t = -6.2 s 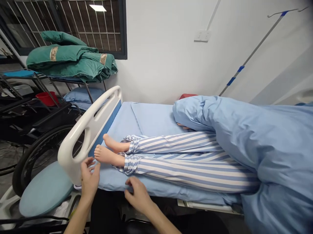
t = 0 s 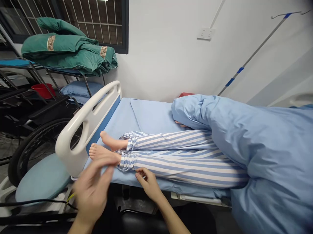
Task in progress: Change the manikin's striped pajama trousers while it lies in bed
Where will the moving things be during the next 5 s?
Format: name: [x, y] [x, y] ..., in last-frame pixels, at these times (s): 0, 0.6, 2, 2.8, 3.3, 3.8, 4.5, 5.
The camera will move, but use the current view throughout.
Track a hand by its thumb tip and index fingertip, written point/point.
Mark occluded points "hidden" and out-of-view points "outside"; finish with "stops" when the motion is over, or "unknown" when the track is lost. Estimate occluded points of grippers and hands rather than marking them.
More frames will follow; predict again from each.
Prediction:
blue and white striped pajama trousers: [182, 157] [166, 145] [179, 150] [188, 155] [195, 157] [194, 157] [194, 155] [179, 145]
left hand: [112, 166]/[115, 161] [119, 143]/[118, 140] [129, 146]/[131, 145] [152, 147]/[151, 153] [172, 150]/[170, 157] [195, 155]/[194, 162] [142, 131]/[141, 136] [131, 127]/[131, 132]
right hand: [137, 173]/[136, 172] [119, 146]/[117, 142] [130, 145]/[132, 151] [155, 147]/[155, 156] [178, 151]/[175, 160] [201, 156]/[196, 164] [158, 142]/[158, 150] [133, 127]/[133, 134]

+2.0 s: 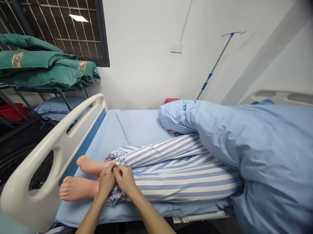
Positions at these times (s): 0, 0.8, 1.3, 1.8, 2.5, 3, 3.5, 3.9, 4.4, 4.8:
blue and white striped pajama trousers: [171, 170] [181, 174] [190, 176] [189, 174] [187, 172] [171, 162] [171, 164] [169, 165] [171, 167] [175, 168]
left hand: [115, 170]/[118, 168] [142, 168]/[142, 175] [164, 167]/[163, 176] [190, 168]/[190, 178] [129, 148]/[129, 155] [116, 146]/[117, 152] [125, 144]/[125, 150] [140, 140]/[140, 147] [155, 138]/[155, 144] [165, 134]/[165, 139]
right hand: [115, 170]/[118, 178] [144, 168]/[146, 180] [171, 169]/[169, 180] [195, 170]/[193, 179] [148, 160]/[150, 169] [119, 145]/[120, 153] [129, 142]/[131, 150] [146, 138]/[147, 146] [161, 132]/[162, 140] [170, 131]/[171, 139]

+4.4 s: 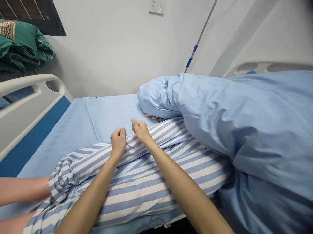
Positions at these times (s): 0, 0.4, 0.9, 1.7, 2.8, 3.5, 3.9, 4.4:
blue and white striped pajama trousers: [142, 172] [150, 170] [159, 167] [154, 167] [135, 173] [137, 173] [138, 169] [144, 167]
left hand: [124, 130]/[125, 138] [138, 123]/[139, 130] [157, 121]/[158, 126] [113, 133]/[111, 141] [71, 158]/[74, 158] [76, 144]/[78, 153] [88, 141]/[90, 149] [106, 132]/[107, 139]
right hand: [131, 121]/[133, 132] [145, 119]/[146, 129] [166, 111]/[163, 120] [167, 115]/[164, 121] [67, 151]/[74, 161] [78, 141]/[81, 151] [88, 137]/[93, 147] [107, 127]/[111, 138]

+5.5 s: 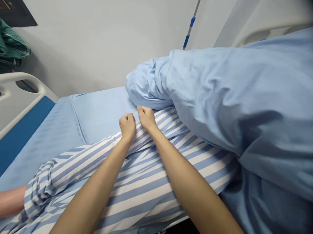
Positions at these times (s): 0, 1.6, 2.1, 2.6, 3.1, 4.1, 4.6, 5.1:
blue and white striped pajama trousers: [137, 172] [140, 169] [124, 177] [93, 193] [93, 189] [116, 181] [124, 177] [131, 176]
right hand: [136, 106]/[138, 117] [149, 106]/[150, 115] unknown

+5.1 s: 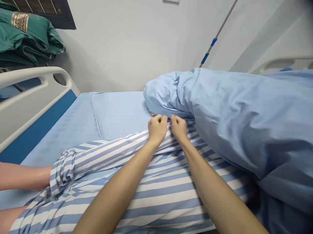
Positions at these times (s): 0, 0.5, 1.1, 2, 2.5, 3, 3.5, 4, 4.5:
blue and white striped pajama trousers: [147, 177] [149, 173] [144, 183] [136, 218] [138, 200] [141, 202] [145, 193] [155, 198] [160, 201]
left hand: [163, 119]/[163, 128] [139, 143]/[135, 155] [64, 190]/[70, 192] [42, 194]/[51, 201] [58, 191]/[69, 194] [87, 188]/[89, 201] [122, 187]/[122, 197] [154, 181]/[150, 195] [180, 177]/[176, 190]
right hand: [170, 113]/[170, 123] [166, 119]/[165, 126] [120, 148]/[122, 156] [34, 200]/[45, 215] [55, 198]/[52, 217] [95, 189]/[94, 209] [128, 187]/[123, 204] [168, 184]/[162, 200] [192, 185]/[181, 197]

